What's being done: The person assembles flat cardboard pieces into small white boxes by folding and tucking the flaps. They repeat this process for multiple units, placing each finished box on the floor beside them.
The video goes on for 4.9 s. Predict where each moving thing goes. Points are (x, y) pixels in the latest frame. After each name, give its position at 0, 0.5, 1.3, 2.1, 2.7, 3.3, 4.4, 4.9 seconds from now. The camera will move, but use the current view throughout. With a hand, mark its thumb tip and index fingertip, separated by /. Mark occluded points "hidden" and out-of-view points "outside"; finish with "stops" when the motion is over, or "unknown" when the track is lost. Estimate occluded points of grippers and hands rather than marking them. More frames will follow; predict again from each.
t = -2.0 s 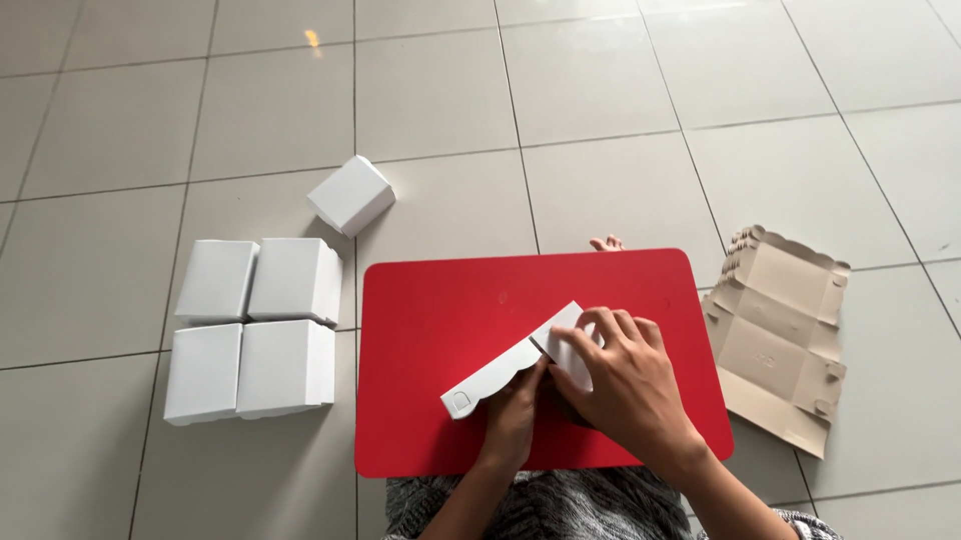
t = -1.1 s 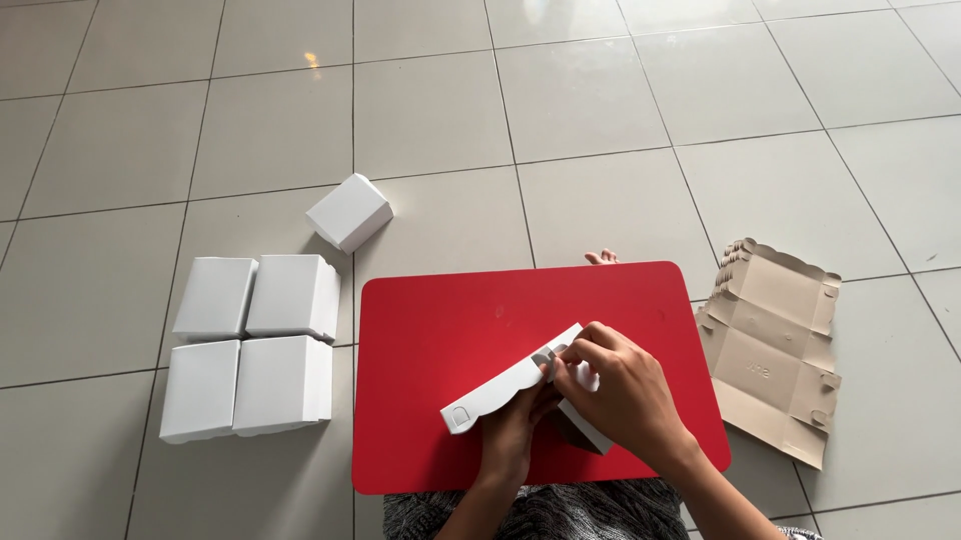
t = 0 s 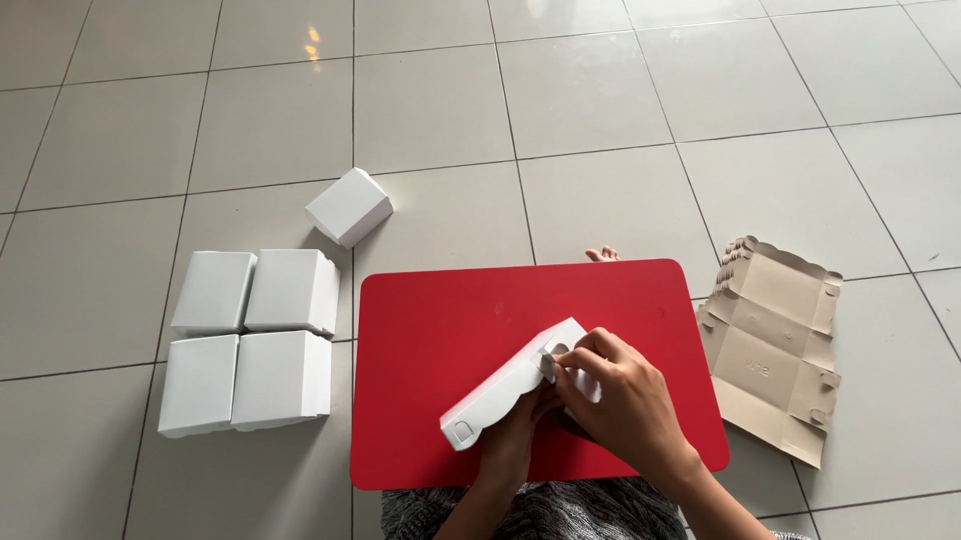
white cardboard box: (529, 384) (536, 383) (532, 379) (536, 359) (531, 359) (521, 349) (553, 422) (555, 419)
left hand: (543, 375)/(552, 360) (539, 391)/(529, 364) (561, 400)/(560, 377) (561, 385)/(554, 361) (552, 385)/(546, 360) (539, 381)/(540, 355) (543, 451)/(505, 337) (524, 418)/(509, 339)
right hand: (553, 368)/(561, 371) (547, 376)/(537, 357) (549, 398)/(558, 358) (585, 379)/(593, 388) (576, 382)/(583, 388) (566, 403)/(558, 380) (578, 385)/(578, 357) (581, 430)/(578, 364)

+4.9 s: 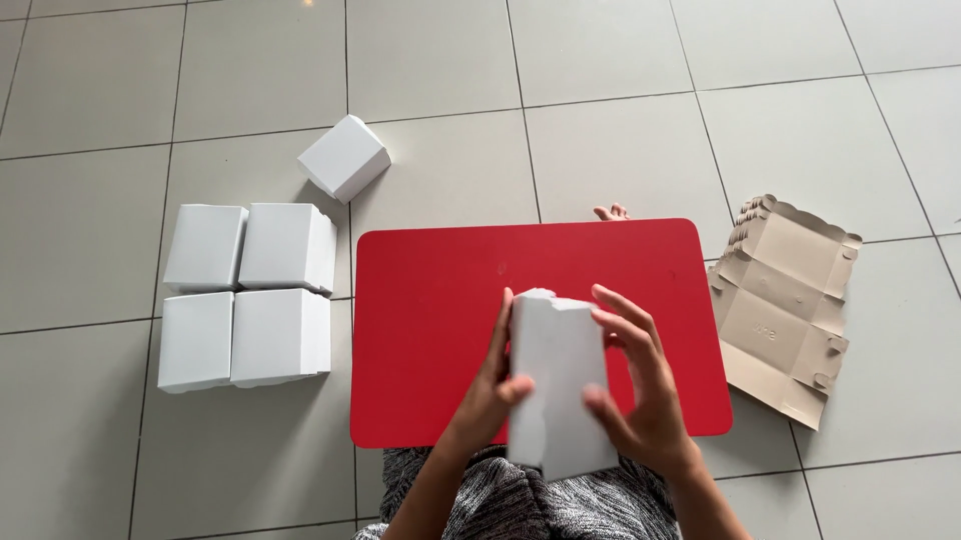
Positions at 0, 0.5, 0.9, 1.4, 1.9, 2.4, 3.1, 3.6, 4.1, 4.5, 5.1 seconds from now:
white cardboard box: (560, 382) (545, 351) (528, 345) (541, 329) (520, 319) (236, 333) (155, 325) (116, 295) stops
brown and white cardboard box blank: (784, 307) (784, 307) (784, 307) (784, 307) (784, 307) (784, 307) (784, 307) (784, 307) (784, 307) (784, 307) (758, 293)
left hand: (527, 380)/(512, 299) (512, 355)/(498, 292) (554, 380)/(486, 271) (520, 362)/(470, 309) (482, 358)/(453, 321) (232, 394)/(202, 374) (178, 368)/(148, 373) (184, 370)/(122, 393) (486, 343)/(501, 319) (623, 336)/(650, 332) (682, 357)/(698, 346)
right hand: (587, 395)/(587, 327) (558, 419)/(543, 389) (609, 397)/(594, 330) (594, 351)/(611, 308) (573, 327)/(579, 321) (270, 284)/(268, 277) (158, 275)/(154, 274) (199, 263)/(202, 241) (527, 277)/(522, 248) (714, 322)/(734, 294) (695, 394)/(701, 360)

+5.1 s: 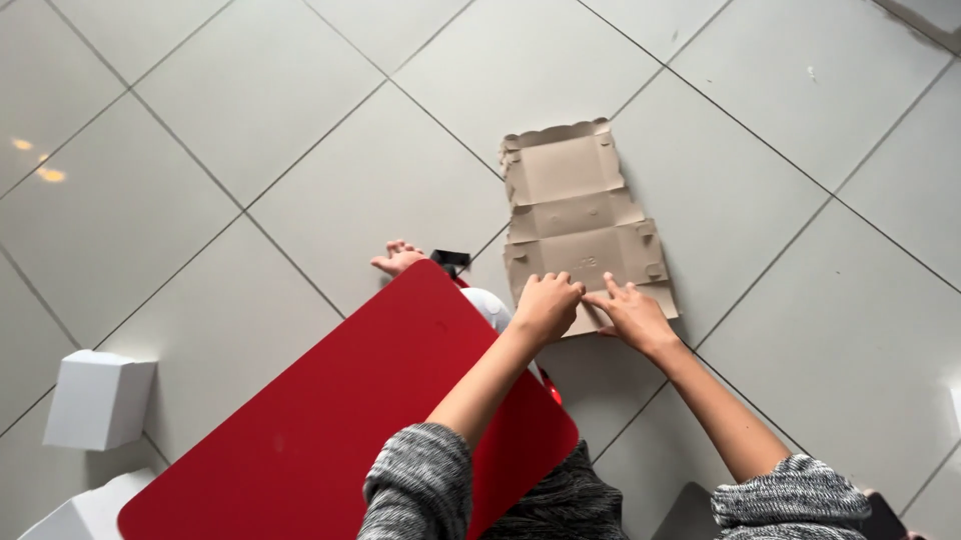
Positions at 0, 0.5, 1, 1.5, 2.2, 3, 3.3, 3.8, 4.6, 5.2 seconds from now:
brown and white cardboard box blank: (580, 228) (541, 211) (534, 209) (640, 83) (209, 494) (244, 516) (248, 522) (272, 538) (268, 537) outside
left hand: (572, 316)/(577, 294) (559, 300)/(554, 297) (561, 333)/(557, 322) (555, 355)/(569, 305) (77, 404)/(183, 346) (360, 534)/(328, 489) outside outside outside outside
right hand: (606, 332)/(588, 300) (589, 294)/(574, 281) (589, 271)/(577, 260) (745, 132)/(759, 160) (425, 487)/(384, 517) (388, 496)/(350, 455) (415, 496)/(376, 469) (462, 532)/(407, 509) (440, 514)/(398, 497) (376, 455)/(352, 406)

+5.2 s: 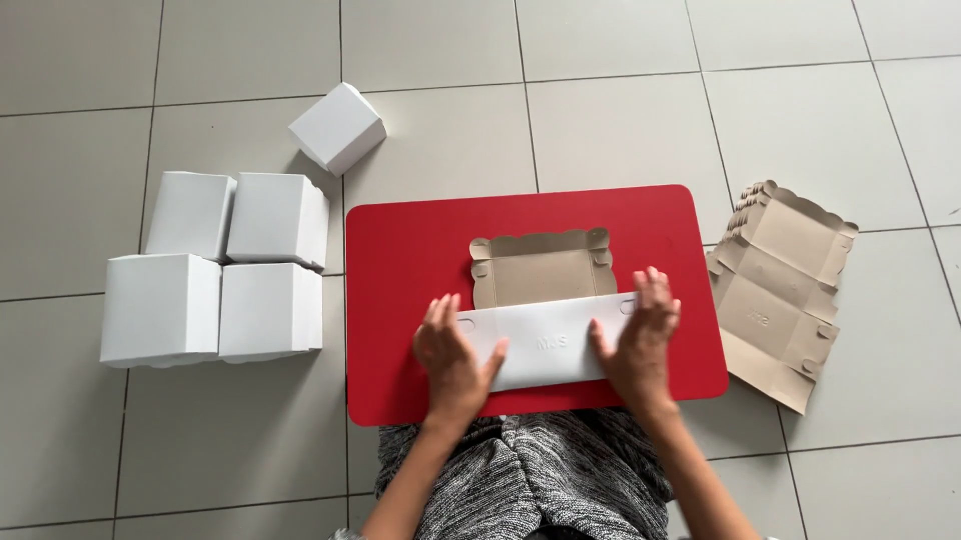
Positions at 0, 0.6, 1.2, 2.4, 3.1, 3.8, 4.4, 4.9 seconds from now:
left hand: (508, 340)/(460, 297) (510, 317)/(498, 272) (525, 300)/(523, 255) (521, 295)/(509, 253) (500, 299)/(488, 259) (509, 298)/(498, 257) (511, 295)/(506, 255) (499, 268)/(510, 257)
right hand: (590, 321)/(628, 274) (518, 310)/(510, 271) (530, 293)/(523, 257) (552, 296)/(554, 260) (598, 295)/(612, 256) (590, 296)/(647, 257) (561, 296)/(582, 253) (613, 284)/(653, 245)

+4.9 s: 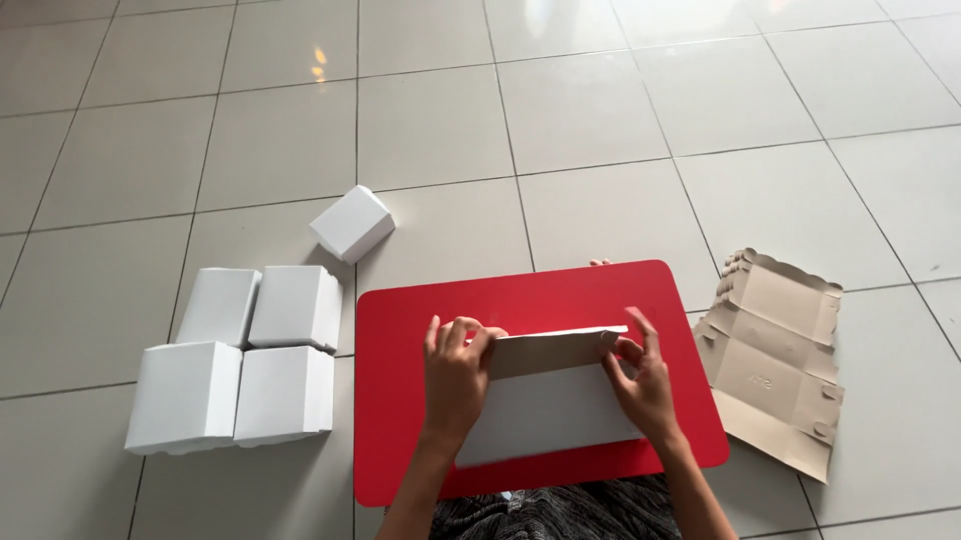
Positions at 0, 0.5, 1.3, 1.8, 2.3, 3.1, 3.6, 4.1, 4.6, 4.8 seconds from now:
brown and white cardboard box blank: (551, 390) (575, 376) (530, 389) (511, 394) (510, 389) (510, 389) (509, 390) (504, 386) stops
left hand: (493, 347)/(501, 336) (512, 361)/(501, 346) (577, 401)/(557, 410) (561, 409)/(562, 409) (557, 420)/(567, 402) (561, 412)/(554, 410) (557, 404)/(554, 395) (557, 406)/(555, 405) (554, 404)/(553, 402) (562, 418)/(561, 395)
right hand: (601, 357)/(633, 319) (667, 362)/(673, 357) (606, 402)/(608, 403) (582, 403)/(582, 407) (584, 403)/(586, 409) (578, 408)/(577, 414) (583, 397)/(587, 400) (571, 401)/(573, 408) (582, 404)/(575, 403) (577, 400)/(578, 399)

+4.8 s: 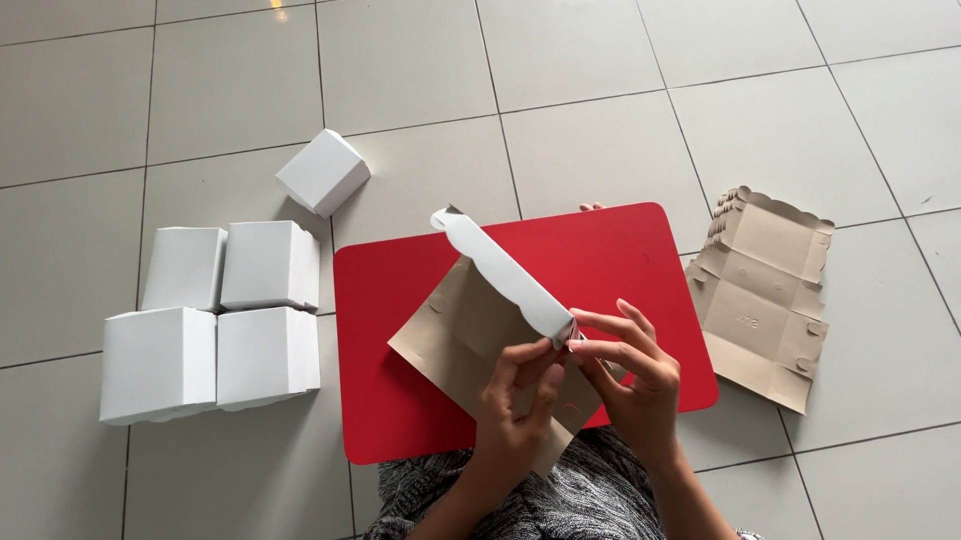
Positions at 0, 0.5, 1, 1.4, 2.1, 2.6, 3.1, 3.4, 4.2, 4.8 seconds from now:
brown and white cardboard box blank: (495, 337) (501, 328) (561, 334) (515, 345) (511, 349) (516, 344) (517, 348) (523, 353) (505, 300) (504, 298)
left hand: (557, 372)/(555, 349) (565, 332)/(557, 333) (541, 417)/(542, 423) (415, 403)/(424, 387) (561, 411)/(546, 388) (568, 433)/(554, 397) (569, 441)/(561, 406) (574, 431)/(566, 416) (536, 404)/(540, 347) (522, 364)/(541, 338)
right hand: (573, 353)/(573, 353) (582, 343)/(603, 345) (658, 300)/(675, 250) (624, 333)/(624, 329) (572, 394)/(581, 396) (576, 402)/(586, 406) (568, 410)/(576, 413) (581, 423)/(585, 370) (598, 336)/(603, 309) (616, 281)/(620, 310)

